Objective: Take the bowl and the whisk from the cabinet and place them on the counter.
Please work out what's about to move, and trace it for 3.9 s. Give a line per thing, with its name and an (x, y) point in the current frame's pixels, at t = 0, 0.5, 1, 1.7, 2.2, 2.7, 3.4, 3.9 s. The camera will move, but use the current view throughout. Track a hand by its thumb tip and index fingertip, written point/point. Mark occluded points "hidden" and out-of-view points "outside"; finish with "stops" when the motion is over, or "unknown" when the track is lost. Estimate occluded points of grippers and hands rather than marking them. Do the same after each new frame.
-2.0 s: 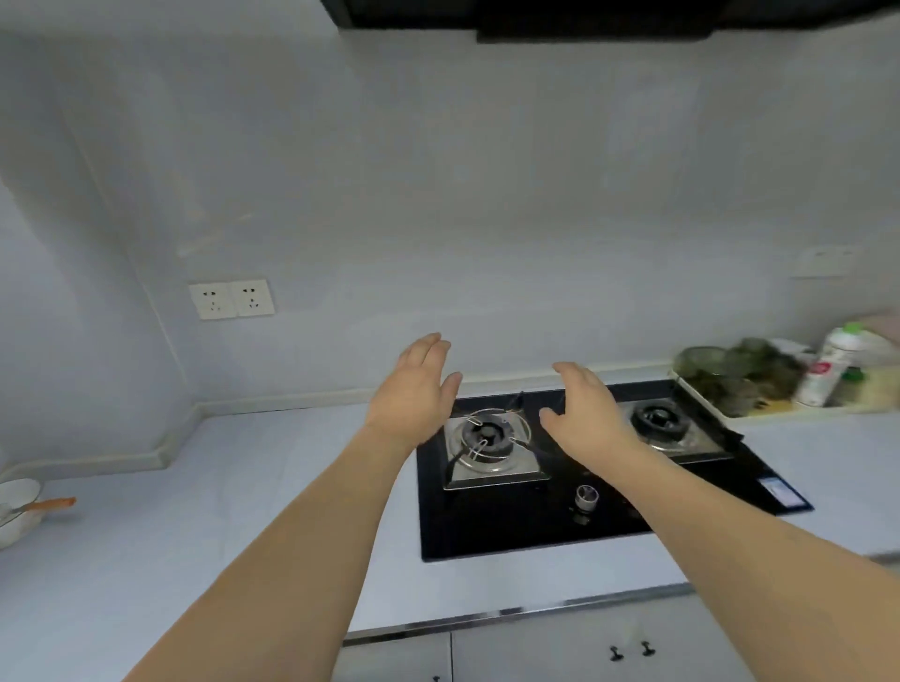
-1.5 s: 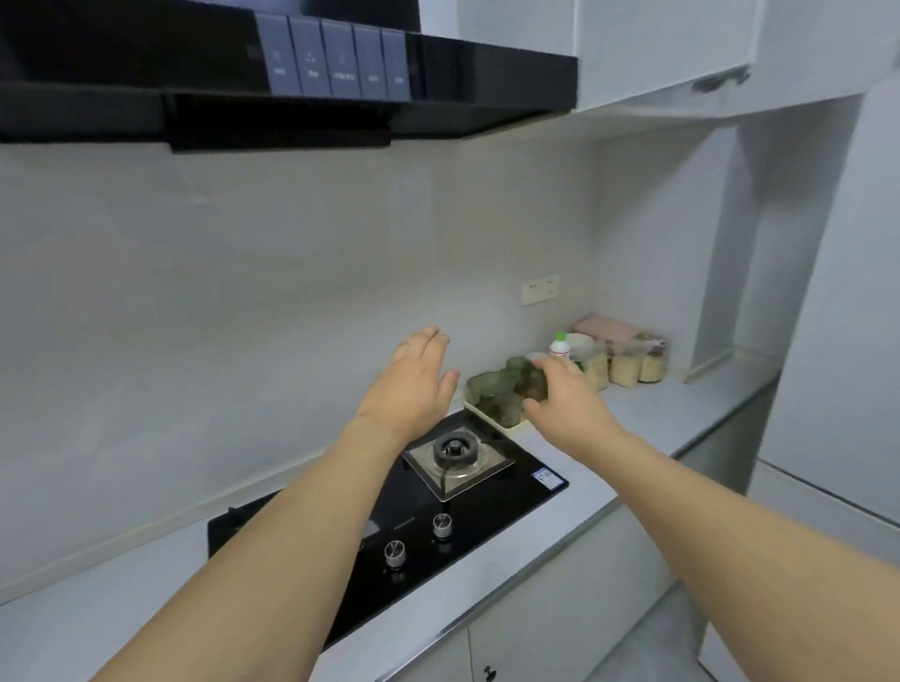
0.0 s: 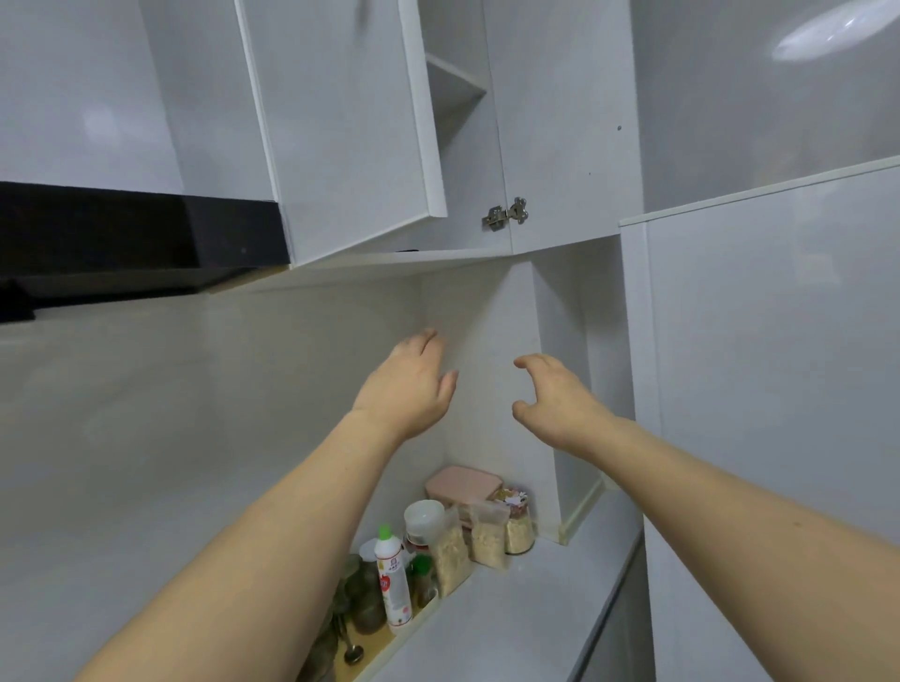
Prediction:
round black griddle pan: (405, 250) (405, 250) (405, 250) (405, 250) (407, 246) (405, 247) (412, 212) (444, 155)
left hand: (450, 367)/(438, 334) (478, 272)/(463, 261) (426, 219)/(416, 225) (396, 248)/(396, 238) (394, 222)/(392, 228) (393, 230)/(392, 233) (393, 211)/(390, 220) (416, 151)/(412, 157)
right hand: (519, 399)/(517, 357) (541, 298)/(530, 269) (503, 244)/(490, 227) (441, 236)/(431, 230) (439, 238)/(433, 237) (436, 227)/(432, 233) (454, 205)/(440, 207) (499, 154)/(484, 157)

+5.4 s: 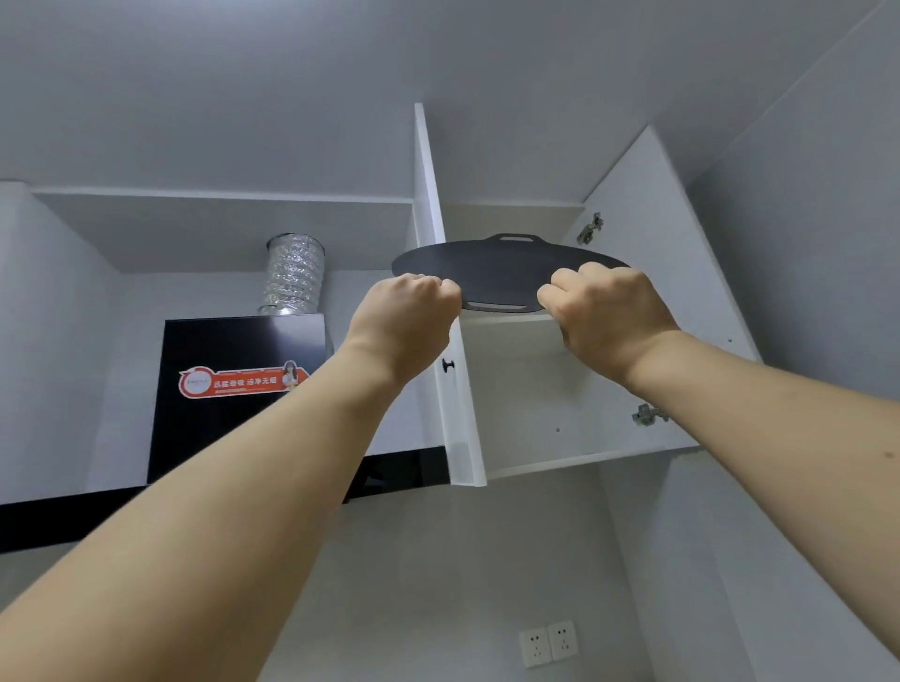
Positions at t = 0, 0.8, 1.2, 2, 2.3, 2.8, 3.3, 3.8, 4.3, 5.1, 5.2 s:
round black griddle pan: (506, 271) (33, 360) outside outside outside outside outside outside outside outside outside
left hand: (395, 331)/(422, 327) outside outside outside outside outside outside outside unknown
right hand: (603, 318)/(579, 319) (186, 415)/(145, 421) (59, 572)/(13, 577) outside outside outside outside outside outside unknown

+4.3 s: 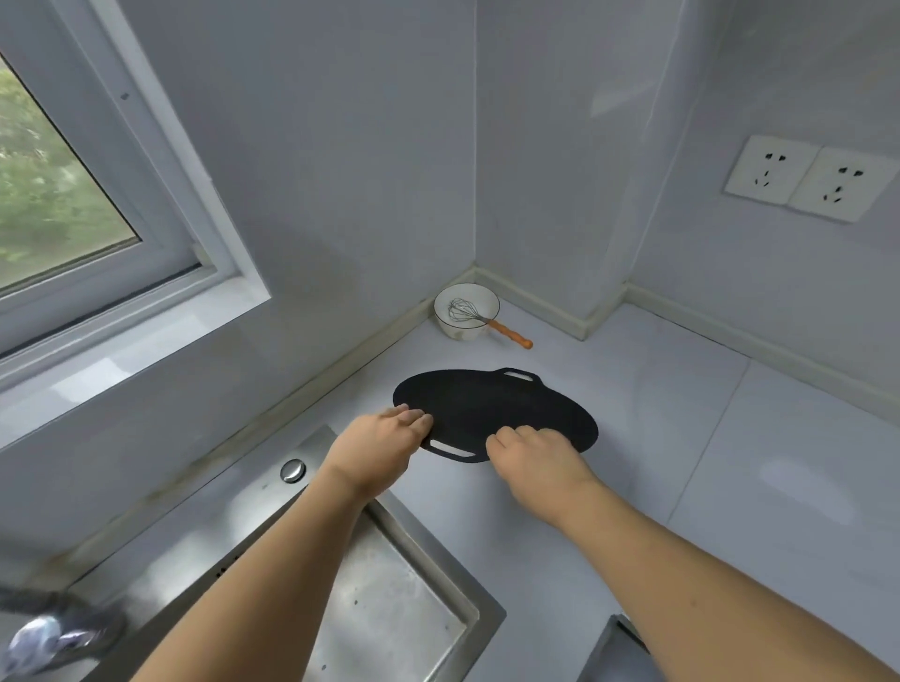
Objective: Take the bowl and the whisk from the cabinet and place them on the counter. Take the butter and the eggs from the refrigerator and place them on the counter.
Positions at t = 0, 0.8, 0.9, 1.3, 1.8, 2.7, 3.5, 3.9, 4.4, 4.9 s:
round black griddle pan: (494, 412) (444, 405) (445, 403) (442, 404) (444, 406) (444, 406) hidden hidden hidden hidden
left hand: (383, 458)/(415, 441) (345, 450)/(374, 424) (350, 444)/(379, 419) (365, 428)/(395, 406) (370, 432)/(396, 408) (746, 449)/(745, 417) unknown
right hand: (563, 521)/(525, 489) (444, 472)/(413, 434) (442, 472)/(413, 434) (436, 474)/(409, 438) (420, 463)/(422, 447) (847, 546)/(851, 484) unknown

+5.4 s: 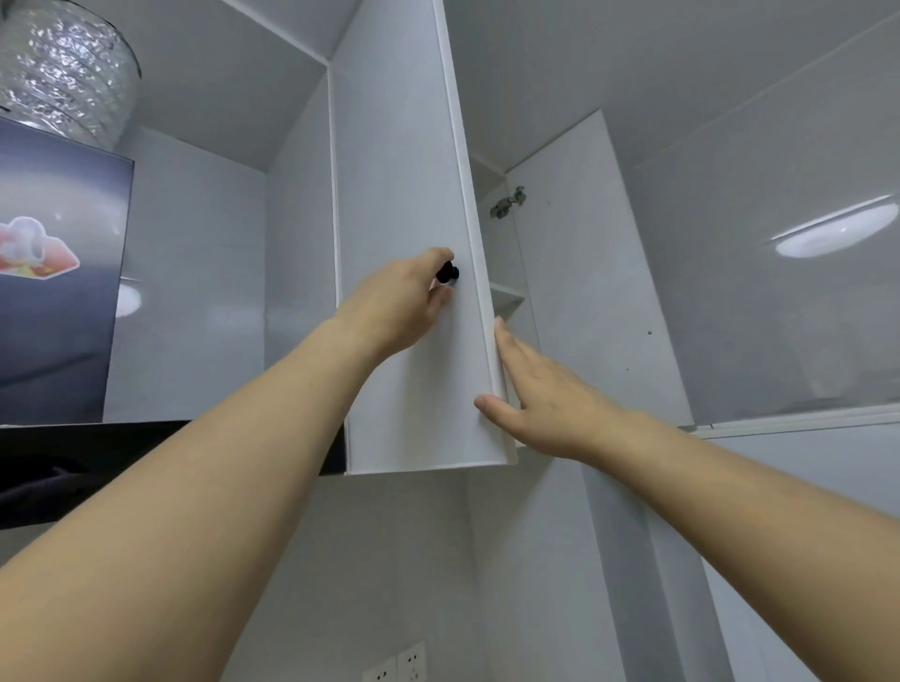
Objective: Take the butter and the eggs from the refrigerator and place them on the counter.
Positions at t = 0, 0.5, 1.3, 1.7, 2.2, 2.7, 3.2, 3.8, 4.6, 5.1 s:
white cabinet door with black knob: (408, 232) (501, 268) (454, 314) (433, 338) (424, 348) stops
white cabinet door with black knob: (591, 288) (591, 288) (591, 288) (591, 288) (591, 288) (591, 288) (591, 288) (591, 288) (588, 295) (573, 295)
left hand: (444, 282)/(449, 256) (499, 294)/(501, 293) (485, 372)/(491, 336) (475, 381)/(475, 348) (467, 382)/(466, 353) (466, 382)/(464, 353) (497, 366)/(497, 350) (619, 389)/(631, 373) (672, 399)/(689, 389) (630, 407)/(638, 397)
right hand: (474, 392)/(492, 311) (528, 397)/(538, 335) (510, 438)/(505, 395) (496, 439)/(489, 402) (500, 442)/(479, 405) (498, 441)/(478, 405) (537, 365)/(541, 330) (648, 297)/(655, 291) (651, 303)/(660, 308) (619, 304)/(615, 308)

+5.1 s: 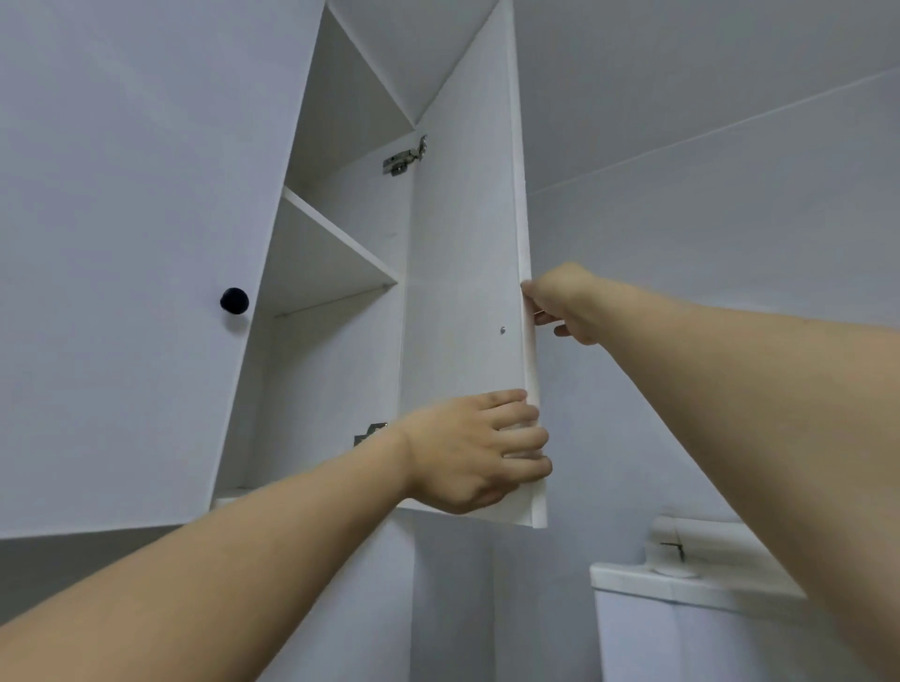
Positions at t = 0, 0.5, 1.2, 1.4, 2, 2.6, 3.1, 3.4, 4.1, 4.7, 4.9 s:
white cabinet door with black knob: (464, 288) (363, 240) (321, 272) (313, 280) (305, 302) (357, 294) stops
white Siemens refrigerator door: (710, 640) (710, 640) (710, 640) (710, 640) (710, 640) (710, 640) (710, 640) (710, 640) (710, 640) (710, 640) outside
left hand: (512, 469)/(527, 454) (303, 469)/(342, 443) (220, 477)/(275, 447) (211, 477)/(272, 438) (202, 478)/(254, 434) (211, 480)/(245, 414) outside/(226, 550) outside outside outside outside
right hand: (528, 290)/(519, 298) (398, 312)/(384, 288) (317, 421)/(344, 354) (308, 426)/(336, 361) (297, 427)/(322, 372) (343, 445)/(353, 374) (461, 492)/(429, 397) (543, 646)/(451, 521) outside outside outside

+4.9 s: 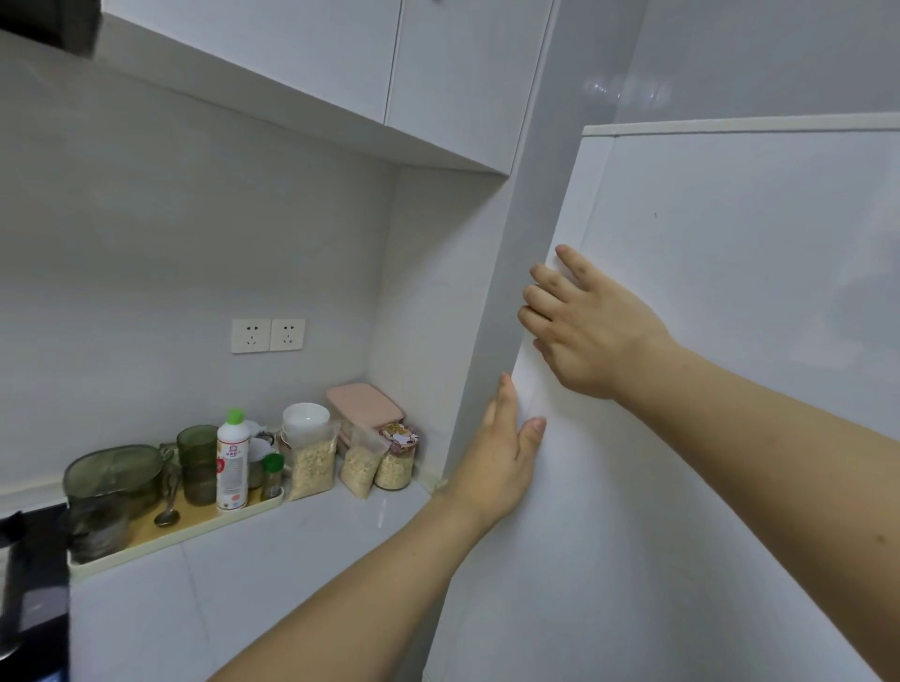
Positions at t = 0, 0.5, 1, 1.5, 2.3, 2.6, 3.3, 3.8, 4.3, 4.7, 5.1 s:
white Siemens refrigerator door: (710, 408) (709, 405) (719, 441) (776, 588) hidden hidden hidden hidden hidden hidden hidden
left hand: (537, 415)/(503, 370) (541, 416)/(504, 374) (522, 431)/(478, 386) (427, 535)/(393, 453) unknown
right hand: (540, 333)/(537, 300) (538, 329)/(528, 296) (503, 333)/(495, 296) (409, 370)/(419, 330) unknown

